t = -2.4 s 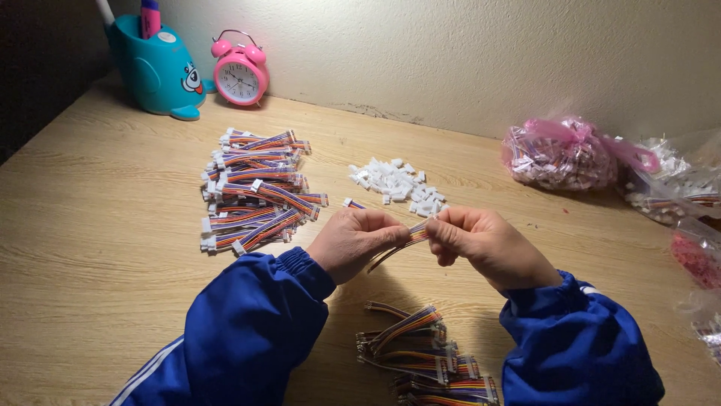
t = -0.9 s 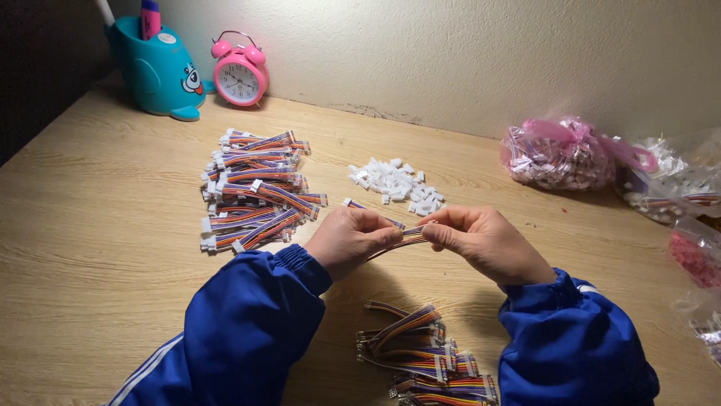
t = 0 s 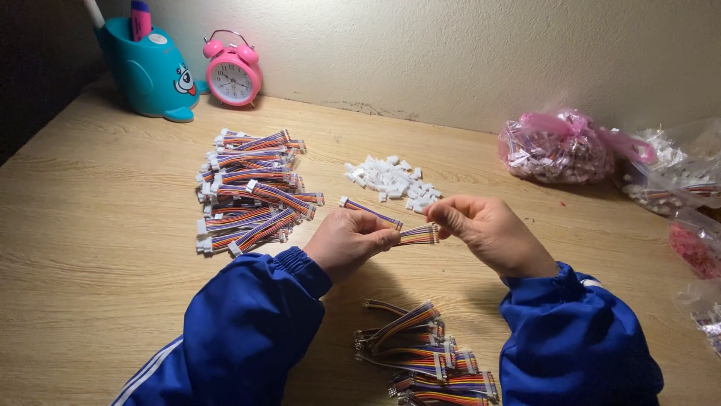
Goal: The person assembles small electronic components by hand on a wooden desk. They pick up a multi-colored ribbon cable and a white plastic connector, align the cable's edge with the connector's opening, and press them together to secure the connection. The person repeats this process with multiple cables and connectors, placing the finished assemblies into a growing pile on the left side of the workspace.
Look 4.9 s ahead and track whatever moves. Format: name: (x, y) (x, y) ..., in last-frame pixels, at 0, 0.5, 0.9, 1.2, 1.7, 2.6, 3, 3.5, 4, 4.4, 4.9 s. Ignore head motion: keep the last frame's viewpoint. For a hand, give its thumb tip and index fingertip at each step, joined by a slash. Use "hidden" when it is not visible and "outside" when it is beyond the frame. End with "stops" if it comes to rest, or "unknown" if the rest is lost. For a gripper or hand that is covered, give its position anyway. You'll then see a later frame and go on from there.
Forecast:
left hand: (398, 235)/(395, 237) (398, 237)/(396, 240) (399, 245)/(395, 250) (401, 247)/(400, 250) (393, 240)/(391, 242) (392, 218)/(396, 232) (398, 238)/(389, 246) (392, 240)/(388, 243) (387, 209)/(389, 230) (392, 231)/(388, 238) (385, 229)/(384, 236)
right hand: (431, 203)/(425, 214) (417, 232)/(422, 242) (410, 241)/(407, 238) (410, 245)/(414, 253) (413, 240)/(418, 248) (413, 240)/(415, 247) (412, 241)/(415, 248) (405, 242)/(408, 246) (411, 237)/(412, 241) (408, 240)/(411, 244) (407, 246)/(407, 248)

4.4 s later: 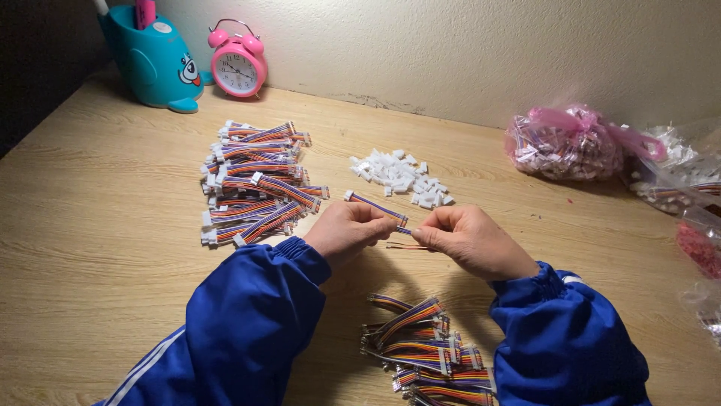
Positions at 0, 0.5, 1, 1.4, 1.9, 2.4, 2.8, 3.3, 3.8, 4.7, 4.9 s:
multi-colored ribbon cable: (413, 238) (412, 240) (415, 238) (413, 243) (418, 239) (414, 241) (415, 227) (416, 224) (413, 220) stops
left hand: (397, 225)/(393, 232) (390, 223)/(389, 230) (394, 222)/(396, 217) (394, 229)/(394, 228) (389, 203)/(397, 222) (403, 226)/(400, 233) (392, 212)/(388, 221) (387, 210)/(383, 214) (380, 206)/(378, 212) stops
right hand: (413, 235)/(417, 238) (412, 240)/(413, 242) (414, 236)/(417, 240) (419, 241)/(422, 247) (423, 236)/(427, 243) (418, 237)/(420, 245) (428, 223)/(430, 228) (436, 216)/(441, 233) (443, 207)/(442, 229) (438, 207)/(441, 219) (437, 209)/(438, 219)

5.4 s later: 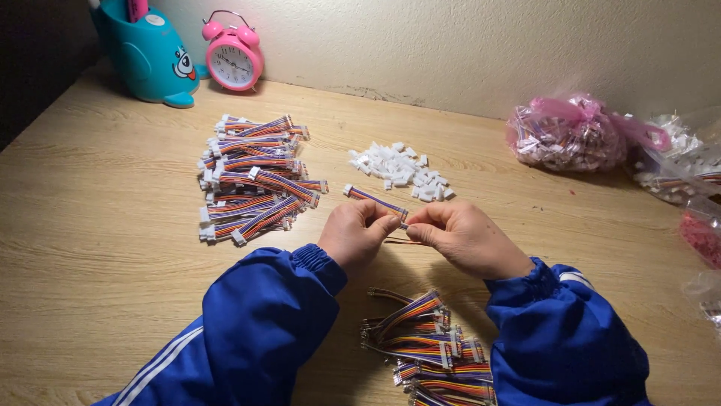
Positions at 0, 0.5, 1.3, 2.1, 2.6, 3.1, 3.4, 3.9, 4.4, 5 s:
multi-colored ribbon cable: (408, 233) (406, 235) (408, 234) (475, 194) (492, 165) (482, 167) (472, 178) (421, 192) (399, 192) (396, 198)
small white plastic connector: hidden hidden hidden hidden hidden hidden (429, 175) (386, 185) (369, 183) (375, 193)
left hand: (397, 220)/(394, 221) (398, 223)/(395, 224) (392, 218)/(391, 223) (378, 184)/(380, 175) (438, 193)/(440, 184) (436, 201)/(435, 188) (435, 183)/(434, 167) (386, 189)/(388, 171) (373, 183)/(375, 169) (373, 194)/(378, 185)
right hand: (406, 226)/(403, 226) (403, 230)/(406, 235) (407, 231)/(410, 235) (477, 187)/(476, 195) (492, 155)/(492, 165) (482, 159)/(482, 168) (473, 169)/(474, 179) (420, 187)/(424, 196) (401, 189)/(406, 198) (397, 196)/(401, 202)

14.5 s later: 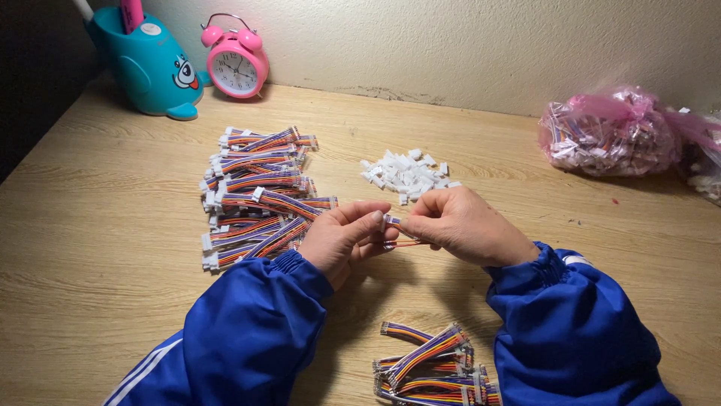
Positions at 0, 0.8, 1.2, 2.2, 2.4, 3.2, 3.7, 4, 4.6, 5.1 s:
multi-colored ribbon cable: (403, 229) (372, 192) (370, 190) (372, 193) (372, 194) (373, 198) (369, 203) (370, 202) (369, 204) (373, 198)
small white plastic connector: (386, 218) (356, 182) (353, 182) (355, 185) (357, 185) (358, 190) stops
left hand: (381, 215)/(386, 206) (351, 182)/(356, 173) (347, 179)/(352, 172) (350, 181)/(355, 174) (352, 180)/(356, 175) (357, 194)/(360, 181) (356, 196)/(360, 183) (355, 196)/(358, 183) (355, 199)/(359, 184) (355, 192)/(361, 179)
right hand: (402, 231)/(407, 234) (368, 190)/(375, 194) (368, 188)/(375, 191) (370, 191)/(377, 193) (370, 192)/(377, 194) (370, 197)/(379, 199) (369, 198)/(376, 202) (369, 197)/(377, 201) (368, 200)/(378, 204) (373, 197)/(380, 201)

